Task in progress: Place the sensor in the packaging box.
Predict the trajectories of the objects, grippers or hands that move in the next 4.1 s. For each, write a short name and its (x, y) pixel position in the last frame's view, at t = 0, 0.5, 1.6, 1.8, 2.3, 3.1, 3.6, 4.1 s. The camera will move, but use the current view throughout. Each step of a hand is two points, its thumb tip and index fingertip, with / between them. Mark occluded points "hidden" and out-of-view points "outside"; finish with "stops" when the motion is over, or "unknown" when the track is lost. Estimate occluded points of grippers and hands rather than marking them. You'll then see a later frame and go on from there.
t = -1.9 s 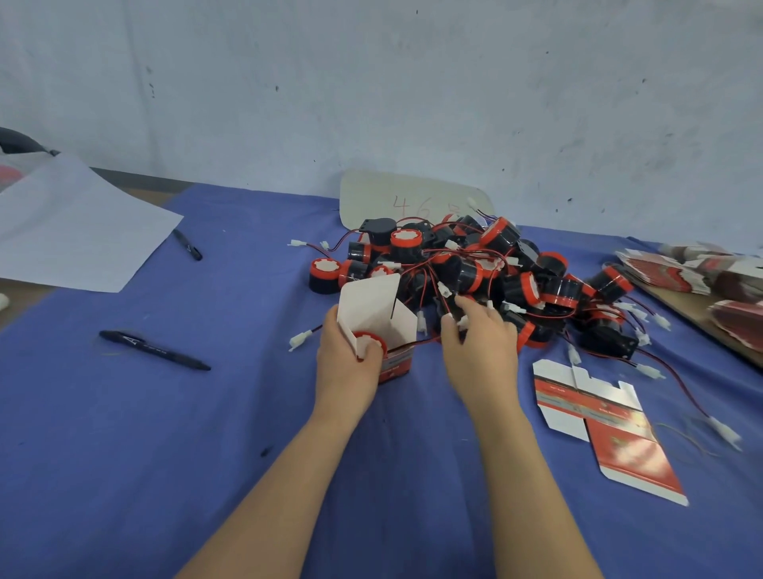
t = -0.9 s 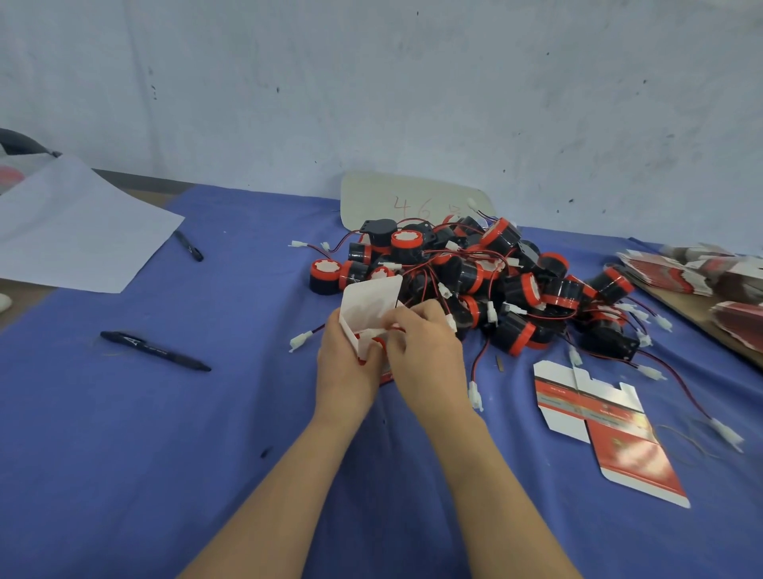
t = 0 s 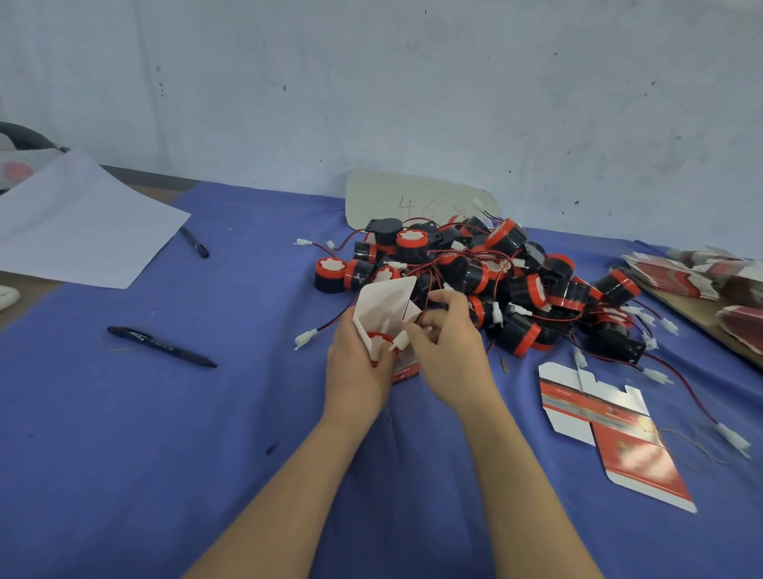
black and red wired sensor: (380, 345) (385, 347) (392, 350) (390, 350) (395, 351) stops
left hand: (390, 340)/(370, 303) (395, 344)/(383, 315) (392, 346)/(387, 313) (393, 346)/(385, 312) (394, 346)/(387, 314) (397, 345)/(386, 319) (396, 344)/(388, 320) (396, 345)/(383, 315)
right hand: (413, 323)/(424, 295) (412, 331)/(402, 310) (426, 345)/(405, 343) (419, 344)/(408, 339) (433, 349)/(415, 346) (420, 323)/(426, 333) (431, 339)/(420, 338) (428, 340)/(414, 320)

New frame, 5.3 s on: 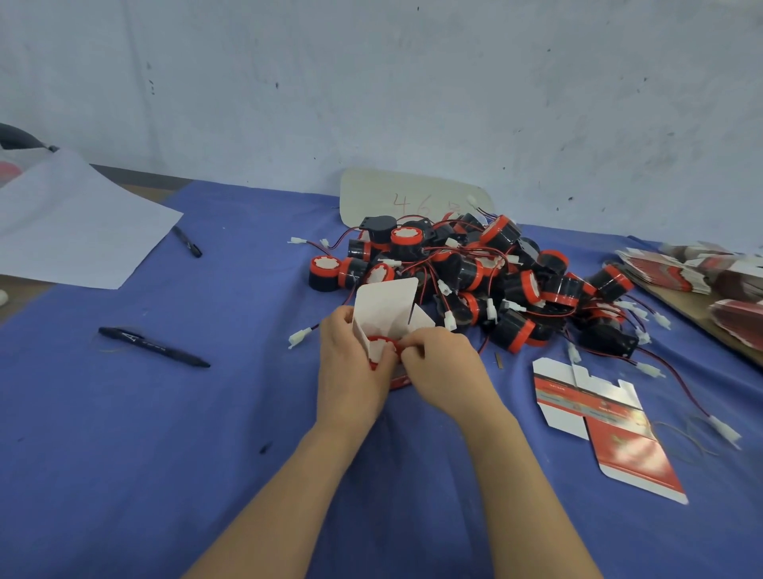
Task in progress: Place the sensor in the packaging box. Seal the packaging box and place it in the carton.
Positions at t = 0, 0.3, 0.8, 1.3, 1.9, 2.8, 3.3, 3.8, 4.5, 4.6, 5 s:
red and white packaging box: (390, 339) (388, 348) (391, 351) (395, 362) (397, 360) (390, 349) (386, 354) (430, 319) hidden hidden hidden
left hand: (387, 341)/(361, 311) (368, 318)/(382, 329) (372, 340)/(377, 315) (352, 343)/(387, 343) (398, 349)/(395, 325) (375, 324)/(378, 311) (372, 332)/(401, 332) (409, 306)/(397, 278) outside outside (563, 376)/(553, 381)
right hand: (409, 349)/(396, 359) (411, 347)/(391, 351) (405, 325)/(398, 343) (408, 370)/(394, 338) (403, 345)/(401, 326) (397, 325)/(397, 310) (402, 333)/(388, 333) (449, 319)/(454, 301) unknown

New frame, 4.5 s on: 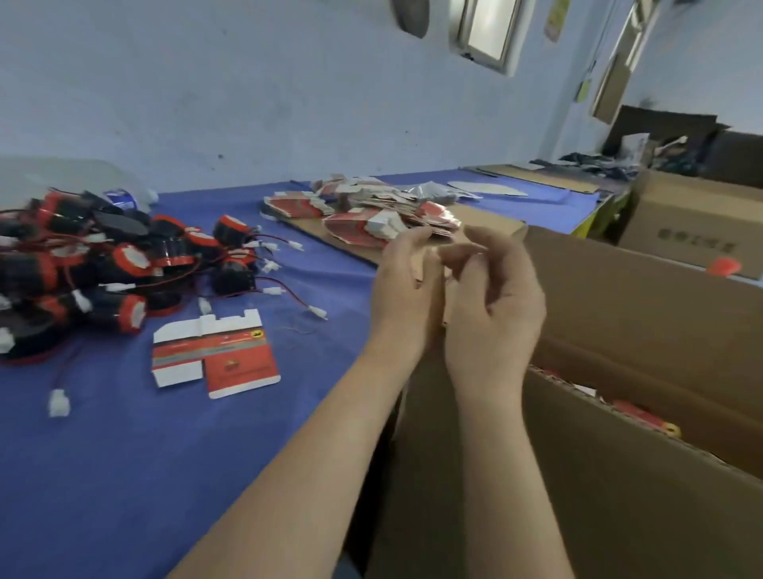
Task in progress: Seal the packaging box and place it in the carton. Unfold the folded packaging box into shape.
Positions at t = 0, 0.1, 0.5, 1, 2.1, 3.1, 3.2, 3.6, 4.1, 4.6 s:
red and white packaging box: (217, 352) (217, 352) (218, 350) (187, 315) outside outside outside outside outside outside
left hand: (428, 251)/(430, 233) (318, 274)/(314, 256) (163, 336)/(167, 343) (170, 302)/(135, 305) outside outside outside outside outside outside
right hand: (479, 253)/(467, 220) (368, 271)/(347, 256) (257, 335)/(256, 333) (231, 286)/(237, 269) outside outside outside outside outside outside

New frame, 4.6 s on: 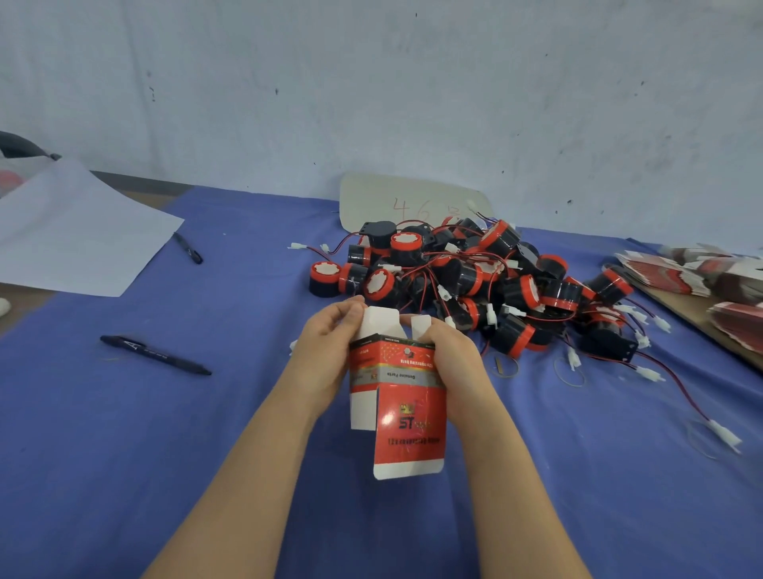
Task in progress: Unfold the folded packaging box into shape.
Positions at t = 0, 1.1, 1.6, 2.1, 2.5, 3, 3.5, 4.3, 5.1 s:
red and white packaging box: (397, 376) (390, 358) (392, 360) (380, 363) (410, 376) (414, 375) (384, 344) (417, 337) (401, 337)
left hand: (360, 305)/(372, 303) (378, 299)/(386, 301) (373, 323)/(379, 304) (323, 288)/(367, 300) (372, 286)/(402, 296) (382, 291)/(404, 304) (305, 266)/(360, 282) (409, 325)/(395, 278) (409, 326)/(390, 309)
right hand: (418, 333)/(401, 320) (428, 299)/(398, 319) (414, 328)/(411, 288) (376, 313)/(368, 323) (394, 345)/(394, 319) (399, 348)/(391, 341) (451, 276)/(401, 282) (463, 301)/(424, 327) (414, 316)/(399, 321)

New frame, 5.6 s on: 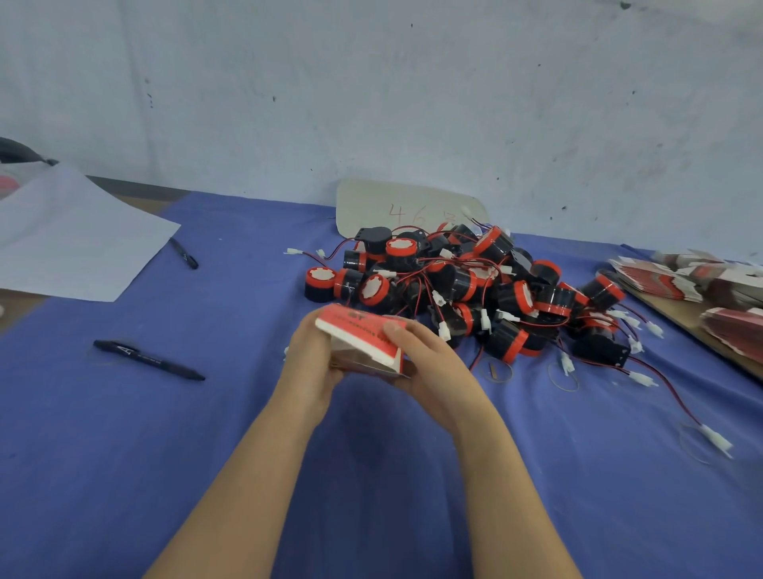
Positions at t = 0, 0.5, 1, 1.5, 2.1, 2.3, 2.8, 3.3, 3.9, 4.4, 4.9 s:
red and white packaging box: (362, 344) (357, 337) (388, 359) (372, 357) (371, 361) (372, 361) (375, 358) (374, 362) (382, 321) (382, 326) (356, 327)
left hand: (350, 313)/(360, 317) (340, 313)/(334, 289) (363, 324)/(374, 313) (358, 312)/(365, 303) (348, 323)/(353, 323) (349, 321)/(351, 320) (348, 320)/(350, 318) (349, 321)/(353, 321) (374, 315)/(354, 286) (382, 307)/(363, 291) (319, 313)/(341, 308)
right hand: (383, 326)/(372, 327) (343, 355)/(370, 295) (439, 314)/(417, 319) (389, 315)/(383, 359) (411, 320)/(402, 326) (410, 317)/(399, 326) (420, 326)/(414, 328) (407, 328)/(396, 342) (380, 320)/(386, 294) (425, 321)/(400, 316) (402, 316)/(380, 298)

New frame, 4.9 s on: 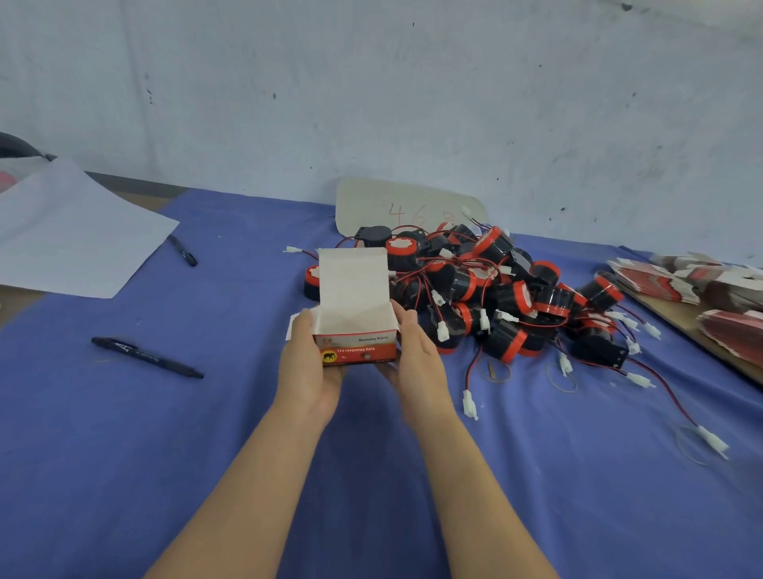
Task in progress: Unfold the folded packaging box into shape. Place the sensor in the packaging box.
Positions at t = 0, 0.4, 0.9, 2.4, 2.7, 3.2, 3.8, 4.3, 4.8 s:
red and white packaging box: (355, 326) (336, 324) (341, 322) (374, 349) (364, 355) (367, 358) (366, 348) (373, 358) (371, 358)
black and red wired sensor: (454, 321) (452, 322) (451, 318) (391, 302) (362, 330) (368, 340) (351, 349) (357, 354) (355, 354)
left hand: (319, 312)/(340, 307) (290, 307)/(311, 308) (291, 309)/(315, 304) (332, 323)/(353, 333) (325, 321)/(350, 329) (329, 330)/(353, 335) (358, 342)/(357, 333) (364, 343)/(350, 334) (359, 343)/(356, 331)
right hand: (402, 315)/(379, 297) (436, 344)/(436, 328) (440, 316)/(449, 319) (401, 318)/(382, 269) (346, 342)/(355, 301) (353, 345)/(371, 319) (358, 353)/(363, 355) (413, 373)/(414, 375) (370, 331)/(374, 342)

